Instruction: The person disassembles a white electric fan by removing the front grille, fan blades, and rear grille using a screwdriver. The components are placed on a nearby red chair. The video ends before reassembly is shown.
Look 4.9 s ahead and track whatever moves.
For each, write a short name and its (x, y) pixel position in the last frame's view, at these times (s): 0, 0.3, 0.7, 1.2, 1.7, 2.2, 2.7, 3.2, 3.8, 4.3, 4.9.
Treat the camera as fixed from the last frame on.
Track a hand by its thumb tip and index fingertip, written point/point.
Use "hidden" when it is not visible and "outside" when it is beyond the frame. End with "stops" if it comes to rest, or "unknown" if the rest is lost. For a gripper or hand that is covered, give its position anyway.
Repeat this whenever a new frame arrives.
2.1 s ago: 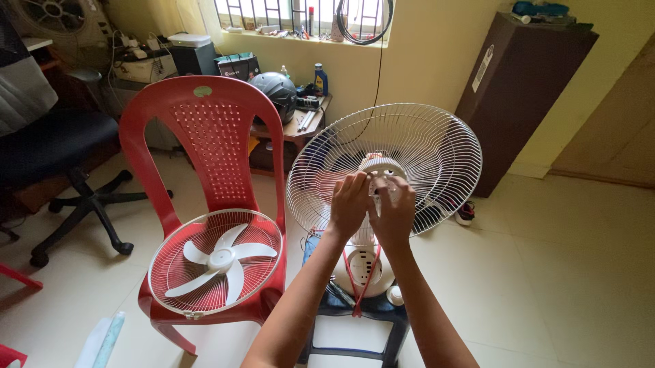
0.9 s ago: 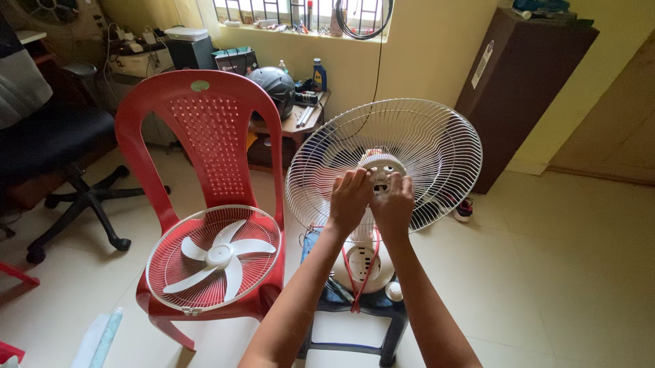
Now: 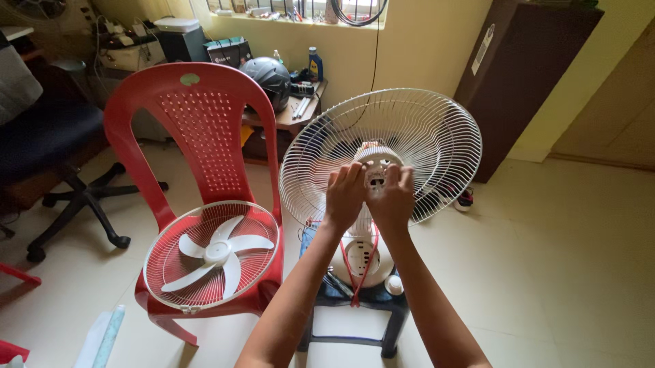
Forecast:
left hand: (364, 184)/(365, 171) (365, 185)/(366, 170) (365, 186)/(366, 171) (364, 186)/(367, 166) (362, 182)/(365, 166) (360, 177)/(363, 166) (360, 176)/(366, 165) (341, 179)/(334, 165) (288, 167)/(290, 154) (289, 173)/(292, 157) (287, 174)/(291, 160)

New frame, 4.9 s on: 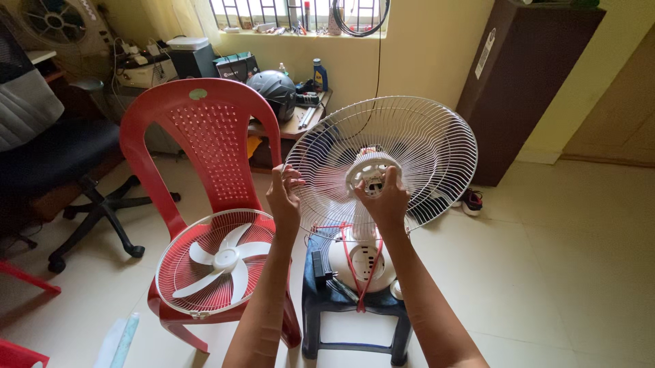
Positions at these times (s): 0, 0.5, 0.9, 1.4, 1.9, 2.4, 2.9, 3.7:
left hand: (287, 180)/(290, 166) (287, 175)/(291, 163) (288, 172)/(291, 160) (288, 176)/(290, 162) (288, 173)/(291, 162) (288, 174)/(291, 160) (296, 184)/(274, 183) (361, 186)/(354, 177)

